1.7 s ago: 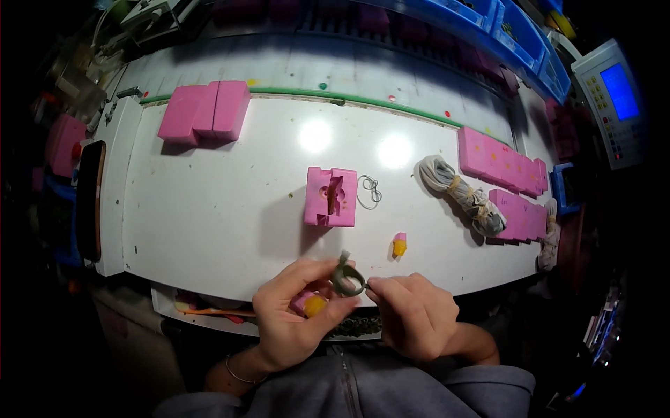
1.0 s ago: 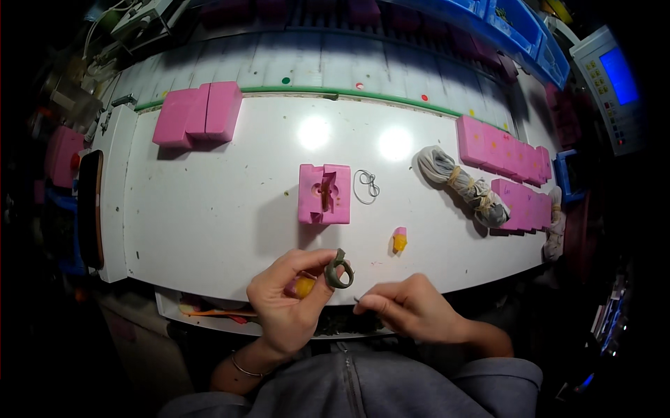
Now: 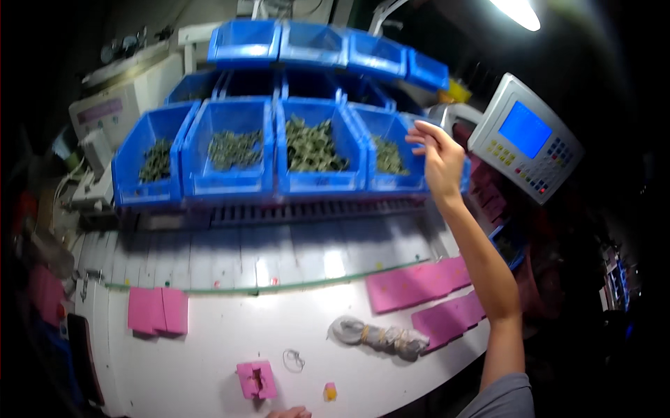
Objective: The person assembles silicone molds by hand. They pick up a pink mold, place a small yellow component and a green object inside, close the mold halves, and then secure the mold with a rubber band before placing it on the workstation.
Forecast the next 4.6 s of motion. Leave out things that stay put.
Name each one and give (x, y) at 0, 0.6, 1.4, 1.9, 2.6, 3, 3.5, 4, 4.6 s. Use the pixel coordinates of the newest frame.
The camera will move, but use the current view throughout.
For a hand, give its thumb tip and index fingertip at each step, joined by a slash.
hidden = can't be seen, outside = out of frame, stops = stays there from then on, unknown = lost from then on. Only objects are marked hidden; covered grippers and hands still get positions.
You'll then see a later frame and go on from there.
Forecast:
pink silicone mold: (256, 379) (256, 379) (256, 379) (256, 379) (256, 379) (256, 379) (256, 379) (275, 364) (284, 377)
large yellow and pink core piece: outside outside outside (308, 417) outside (322, 413) hidden hidden hidden
small yellow and pink core piece: (330, 392) (327, 392) (314, 416) (315, 414) (318, 417) (308, 400) hidden hidden hidden
left hand: (299, 411)/(298, 407) outside/(294, 404) outside/(309, 406) (299, 417)/(315, 410) (291, 414)/outside (307, 402)/(336, 401) (294, 406)/(289, 389) (273, 365)/(260, 343) (291, 386)/(260, 354)
right hand: (421, 134)/(410, 124) (335, 395)/(332, 380) (329, 416)/(321, 411) (331, 416)/(321, 412) (334, 415)/(324, 413) outside/(311, 389) (368, 334)/(366, 305) (357, 331)/(355, 310) (281, 346)/(273, 336)

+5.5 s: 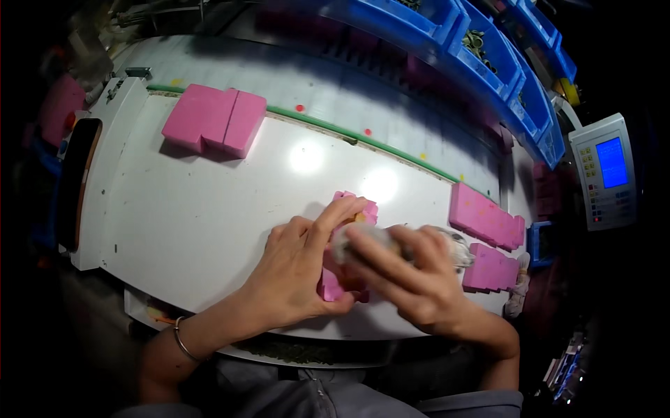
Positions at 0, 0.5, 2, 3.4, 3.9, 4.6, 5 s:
pink silicone mold: (345, 251) (347, 246) (320, 272) (321, 289) (325, 295) stops
black rubber band: (374, 237) (374, 237) (374, 237) (374, 237) (365, 226) (364, 266) (388, 270)
tied grey cloth bundle: (403, 247) (402, 231) (456, 246) stops
left hand: (346, 292)/(353, 199) (352, 280)/(351, 199) (316, 305)/(320, 239) (305, 302)/(315, 260) (293, 270)/(296, 240) (347, 259)/(341, 252) (341, 316)/(353, 290)
right hand: (372, 282)/(351, 255) (398, 257)/(380, 219) (328, 293)/(364, 210) (334, 302)/(335, 267) (366, 217)/(374, 213) (357, 255)/(362, 233) (371, 304)/(374, 237)

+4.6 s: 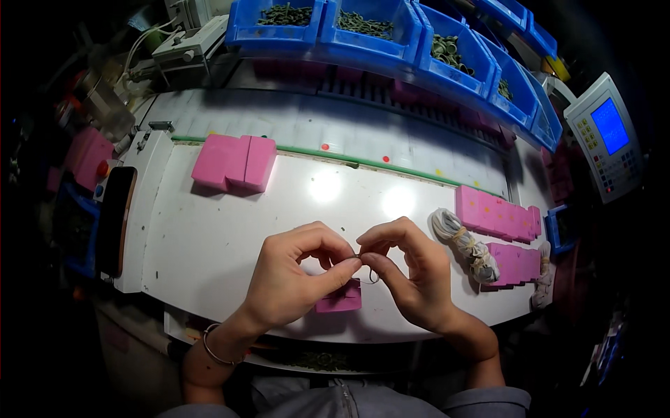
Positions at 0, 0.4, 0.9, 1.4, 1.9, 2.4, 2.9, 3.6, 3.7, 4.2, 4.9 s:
pink silicone mold: (341, 297) (341, 297) (332, 286) (343, 304) (325, 293) (178, 84) (178, 91) hidden hidden hidden hidden
pink silicone mold: (252, 163) (252, 163) (252, 163) (252, 163) (252, 163) (252, 163) (278, 185) (353, 281) (353, 285) (355, 286) (360, 290)
black rubber band: (366, 264) (368, 254) (379, 290) (353, 304) (334, 279) (183, 83) hidden hidden hidden hidden hidden
black rubber band: (247, 159) (247, 159) (247, 159) (247, 159) (247, 159) (247, 159) (281, 194) (356, 269) (356, 272) (361, 271) (397, 244)
left hand: (354, 262)/(349, 257) (353, 310)/(360, 286) (332, 310)/(322, 246) (339, 329)/(342, 245) (322, 272)/(327, 276) (189, 93)/(174, 94) (293, 221)/(292, 169) (349, 310)/(352, 225) (350, 313)/(353, 227) (355, 316)/(360, 238) (354, 316)/(358, 262)
right hand: (363, 258)/(363, 239) (369, 290)/(358, 232) (364, 310)/(363, 267) (354, 320)/(350, 284) (359, 292)/(352, 244) (366, 250)/(362, 226) (361, 253)/(357, 232) (373, 266)/(377, 255) (376, 269)/(379, 259) (381, 270)/(385, 259) (403, 262)/(411, 257)

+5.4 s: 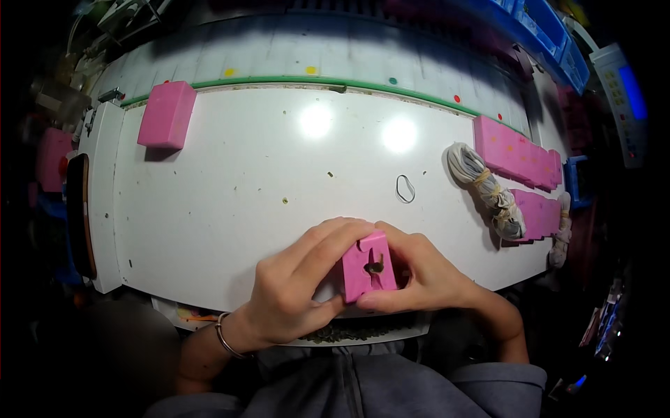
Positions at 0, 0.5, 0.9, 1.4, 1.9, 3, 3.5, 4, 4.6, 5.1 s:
pink silicone mold: (368, 268) (362, 260) (378, 256) (365, 261) (343, 260) (360, 235) stops
wide green wax ring: hidden (363, 255) hidden hidden hidden (381, 280) (409, 311) (526, 239) (405, 300) (405, 303)
long yellow and pink core: hidden hidden hidden hidden hidden (368, 277) (405, 316) (226, 246) (308, 335) (343, 339)
left hand: (346, 284)/(366, 224) (360, 288)/(355, 221) (356, 279)/(377, 222) (357, 283)/(363, 222) (350, 288)/(343, 217) (363, 314)/(357, 243) (363, 320)/(381, 312) (242, 282)/(231, 264) (345, 353)/(346, 313) (403, 333)/(393, 278)
right hand: (356, 305)/(369, 259) (384, 280)/(386, 238) (393, 285)/(391, 253) (406, 312)/(394, 297) (353, 299)/(352, 228) (392, 300)/(380, 233) (378, 333)/(386, 290) (448, 313)/(468, 295) (396, 340)/(396, 323) (374, 329)/(357, 313)

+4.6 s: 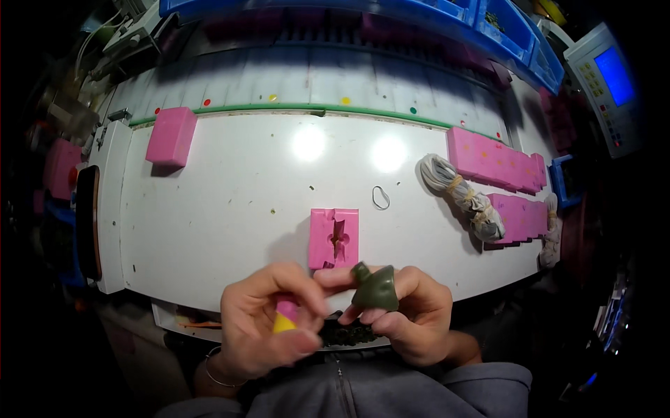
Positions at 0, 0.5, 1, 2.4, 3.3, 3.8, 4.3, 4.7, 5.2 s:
long yellow and pink core: (285, 315) (321, 327) (318, 318) (256, 274) (335, 308) (432, 182) (412, 208) (386, 240) (386, 240)
left hand: (316, 330)/(319, 299) (377, 324)/(364, 271) (357, 301)/(361, 271) (267, 278)/(263, 256) (336, 314)/(339, 279) (362, 302)/(374, 285) (352, 227)/(329, 183) (333, 221)/(307, 176) (339, 276)/(328, 212)
right hand: (369, 328)/(367, 311) (351, 321)/(332, 303) (378, 310)/(370, 277) (407, 199)/(404, 191) (346, 317)/(350, 277) (435, 185)/(439, 152) (444, 182)/(449, 151) (365, 249)/(370, 205) (346, 190)/(344, 189)

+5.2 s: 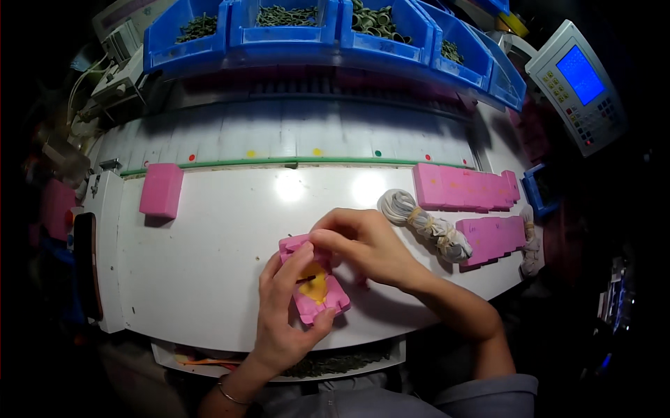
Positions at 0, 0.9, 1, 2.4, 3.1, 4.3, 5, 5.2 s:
pink silicone mold: (313, 280) (317, 280) (316, 281) (311, 282) (291, 293) (315, 294) (312, 294) (317, 302)
black rubber band: (357, 236) (357, 236) (357, 236) (357, 236) (357, 236) (357, 236) (357, 236) (363, 203)
tied grey cloth bundle: (424, 225) (356, 254) (353, 256) (432, 238) stops
long yellow and pink core: (362, 280) hidden hidden (376, 309) (319, 317) hidden hidden hidden
left hand: (322, 311)/(306, 256) (336, 314)/(307, 232) (335, 315)/(307, 233) (341, 300)/(321, 255) (320, 312)/(305, 259) (318, 317)/(309, 267) (315, 314)/(299, 280) (322, 320)/(306, 285)
right hand: (321, 235)/(320, 233) (354, 285)/(315, 268) (354, 288)/(313, 270) (372, 336)/(376, 287) (314, 367)/(296, 257) (341, 305)/(325, 252) (341, 278)/(340, 231) (361, 213)/(367, 198)

